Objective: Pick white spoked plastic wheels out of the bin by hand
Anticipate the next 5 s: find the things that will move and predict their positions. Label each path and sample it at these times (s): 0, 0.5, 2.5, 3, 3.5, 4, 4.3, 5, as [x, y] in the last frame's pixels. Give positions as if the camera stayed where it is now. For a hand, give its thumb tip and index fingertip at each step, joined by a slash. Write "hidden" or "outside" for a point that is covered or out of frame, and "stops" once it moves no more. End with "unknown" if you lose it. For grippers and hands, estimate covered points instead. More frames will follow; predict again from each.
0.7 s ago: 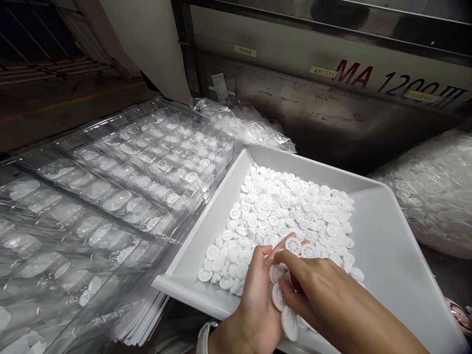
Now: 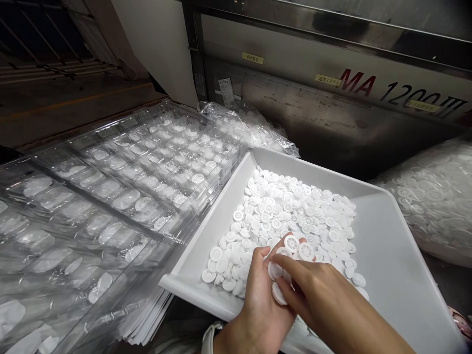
left hand: [278, 246]/[290, 246] [275, 244]/[293, 233] [275, 248]/[291, 232] [272, 246]/[290, 230] [271, 240]/[287, 225] [271, 241]/[282, 227] [272, 240]/[282, 229] [269, 243]/[281, 228]

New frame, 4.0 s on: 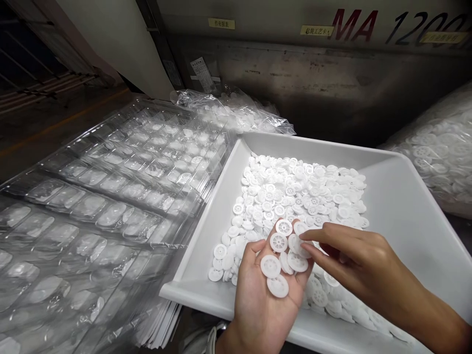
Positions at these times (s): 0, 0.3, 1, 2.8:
left hand: [270, 234]/[281, 216] [270, 233]/[281, 218] [268, 236]/[280, 218] [262, 244]/[272, 212]
right hand: [310, 250]/[302, 245] [309, 248]/[301, 245] [298, 281]/[286, 267] [300, 294]/[288, 285]

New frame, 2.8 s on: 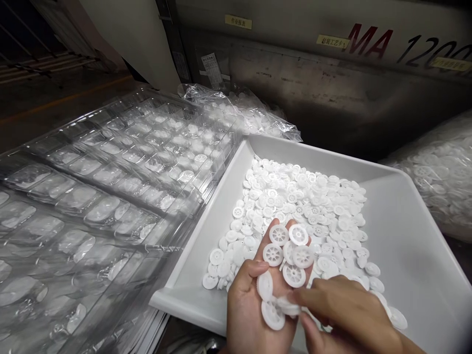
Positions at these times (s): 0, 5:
right hand: [309, 314]/[295, 303] outside

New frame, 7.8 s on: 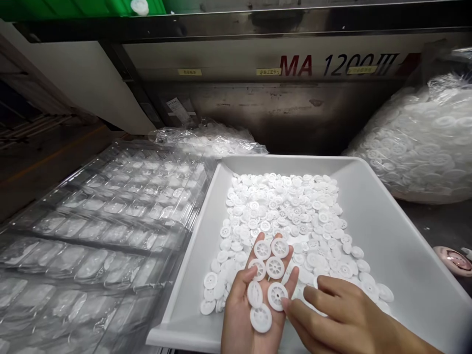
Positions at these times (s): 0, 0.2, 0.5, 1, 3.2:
left hand: [259, 265]/[258, 241] [259, 268]/[256, 246] [259, 266]/[258, 241] [258, 267]/[261, 237] [262, 279]/[262, 242]

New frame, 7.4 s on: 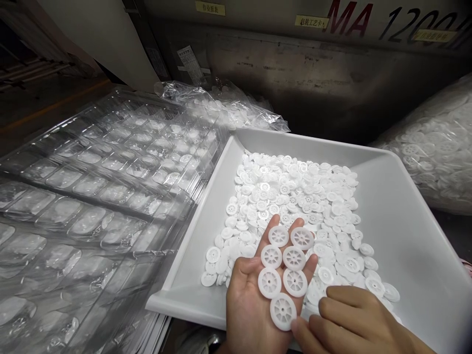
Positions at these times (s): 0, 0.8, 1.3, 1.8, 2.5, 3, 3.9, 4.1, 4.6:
handful of white spoked plastic wheels: [285, 268] [284, 267] [283, 264] [283, 263] [280, 260] [279, 261] [310, 273] [314, 277] [317, 283]
left hand: [261, 252]/[275, 219] [257, 251]/[275, 221] [261, 249]/[271, 220] [263, 249]/[267, 222] [261, 248]/[266, 229] [262, 248]/[269, 226] [292, 250]/[275, 221] [291, 249]/[285, 230] [283, 252]/[292, 237]

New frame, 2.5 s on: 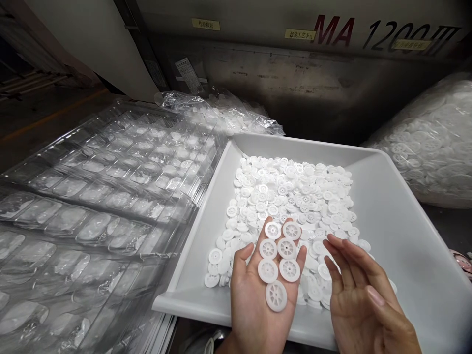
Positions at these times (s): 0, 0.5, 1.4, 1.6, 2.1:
handful of white spoked plastic wheels: [280, 258] [279, 258] [308, 267] [311, 270] [314, 275]
left hand: [261, 246]/[265, 229] [262, 246]/[268, 225] [290, 245]/[273, 220] [289, 245]/[283, 228] [282, 248]/[290, 234]
right hand: [362, 285]/[349, 247] [357, 276]/[342, 237] [340, 250]/[316, 218] [349, 255]/[327, 224] [362, 258]/[333, 228]

